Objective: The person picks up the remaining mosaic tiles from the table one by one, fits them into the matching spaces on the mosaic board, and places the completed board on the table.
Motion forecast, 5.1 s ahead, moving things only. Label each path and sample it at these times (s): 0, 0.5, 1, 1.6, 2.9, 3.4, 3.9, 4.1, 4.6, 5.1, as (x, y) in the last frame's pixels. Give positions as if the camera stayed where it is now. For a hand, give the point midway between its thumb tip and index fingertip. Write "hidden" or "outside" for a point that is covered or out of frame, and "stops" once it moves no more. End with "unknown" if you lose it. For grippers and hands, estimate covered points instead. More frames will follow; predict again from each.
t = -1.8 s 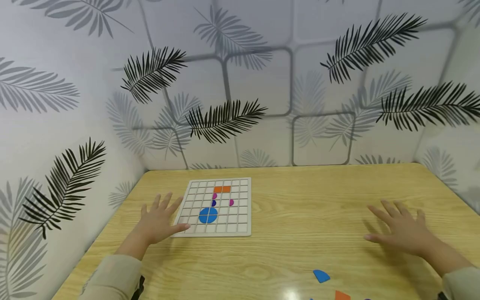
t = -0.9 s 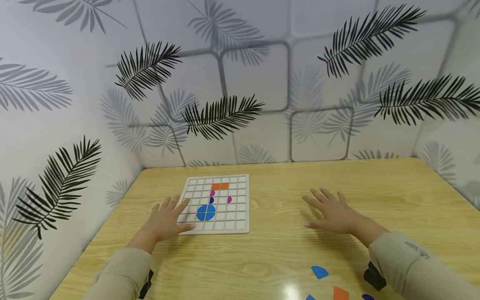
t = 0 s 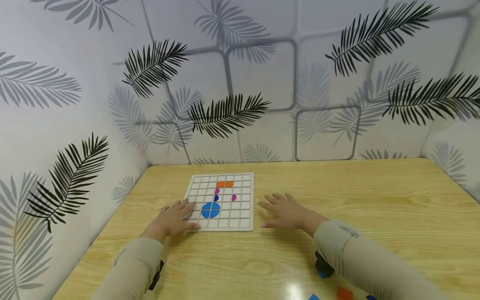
white grid mosaic board: (218, 201) (218, 201) (219, 201) (221, 202) (232, 210) (244, 213) (255, 216) (257, 216) (265, 218) (267, 219)
right hand: (259, 208) (246, 215) (242, 216) (244, 217) (259, 226) (272, 230) (282, 233) (285, 234) (294, 237) (297, 237)

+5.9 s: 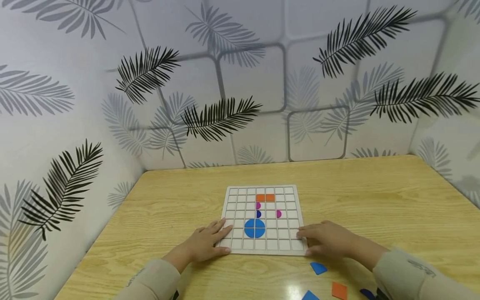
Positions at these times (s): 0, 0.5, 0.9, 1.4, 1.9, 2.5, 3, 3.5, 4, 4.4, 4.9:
blue quarter-circle tile: (318, 268) (318, 268) (318, 268) (318, 268) (316, 266) (316, 266) (317, 266) (320, 268) (314, 257) (304, 247) (294, 236)
right hand: (297, 236) (308, 236) (312, 246) (309, 253) (307, 256) (307, 259) (307, 260) (308, 257) (302, 246) (294, 236) (288, 226)

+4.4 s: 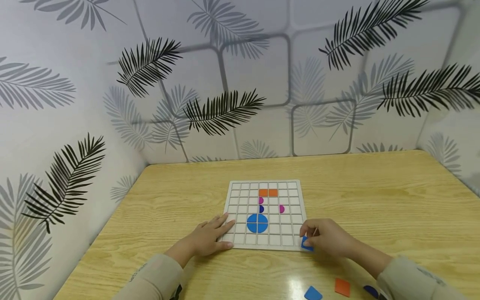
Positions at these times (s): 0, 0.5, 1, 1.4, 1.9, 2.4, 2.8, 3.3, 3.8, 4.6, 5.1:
blue quarter-circle tile: (307, 243) (297, 232) (289, 228) (285, 228) stops
right hand: (297, 233) (291, 222) (287, 218) (284, 218) (283, 219) (282, 219) (282, 220) (283, 221) (288, 225) (300, 253) (304, 272)

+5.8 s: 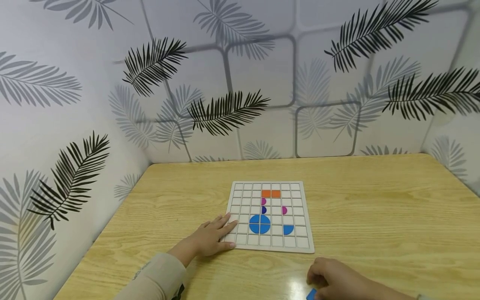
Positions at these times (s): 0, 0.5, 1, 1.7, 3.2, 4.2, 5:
blue quarter-circle tile: (313, 295) (313, 296) (313, 295) (308, 281) (279, 229) stops
right hand: (306, 281) (307, 286) (306, 286) (302, 269) (278, 221) stops

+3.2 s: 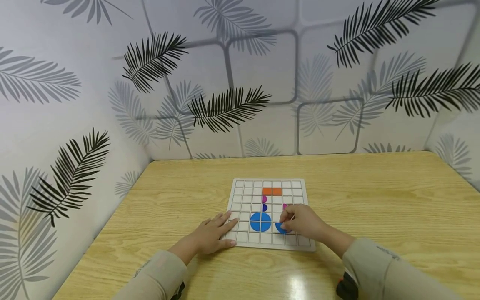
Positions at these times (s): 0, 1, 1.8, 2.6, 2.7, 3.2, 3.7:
right hand: (279, 219) (277, 216) (276, 218) (277, 217) (279, 218) (289, 224) (302, 243)

